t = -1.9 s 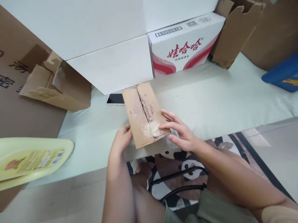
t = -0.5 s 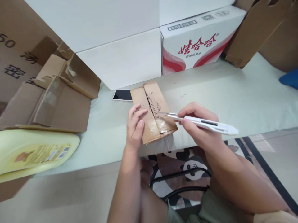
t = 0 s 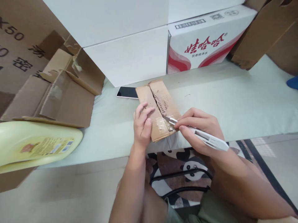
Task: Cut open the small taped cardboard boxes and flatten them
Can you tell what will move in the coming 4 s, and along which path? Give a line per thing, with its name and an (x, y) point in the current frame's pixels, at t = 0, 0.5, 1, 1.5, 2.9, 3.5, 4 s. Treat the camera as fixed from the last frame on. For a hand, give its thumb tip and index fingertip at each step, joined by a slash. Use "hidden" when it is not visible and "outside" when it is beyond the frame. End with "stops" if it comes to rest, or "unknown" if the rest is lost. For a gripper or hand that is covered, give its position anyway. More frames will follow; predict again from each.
white utility knife: (198, 134) (200, 135) (205, 136) (209, 135) (204, 116) (193, 117) (185, 129)
right hand: (180, 125)/(175, 130) (181, 126)/(175, 131) (185, 125)/(178, 131) (189, 126)/(182, 133) (191, 110)/(190, 114) (183, 115)/(183, 115) (182, 124)/(174, 117)

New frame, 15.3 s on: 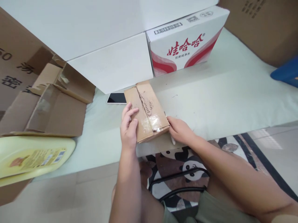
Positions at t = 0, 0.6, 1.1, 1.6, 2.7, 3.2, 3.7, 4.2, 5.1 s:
left hand: (136, 118)/(137, 112) (133, 126)/(136, 114) (130, 124)/(136, 114) (128, 125)/(132, 115) (119, 126)/(128, 111) (128, 126)/(128, 112) (129, 124)/(128, 113) (129, 123)/(129, 114) (130, 122)/(129, 114)
right hand: (168, 124)/(163, 123) (167, 124)/(163, 122) (167, 124)/(162, 123) (166, 125)/(162, 123) (161, 135)/(163, 127) stops

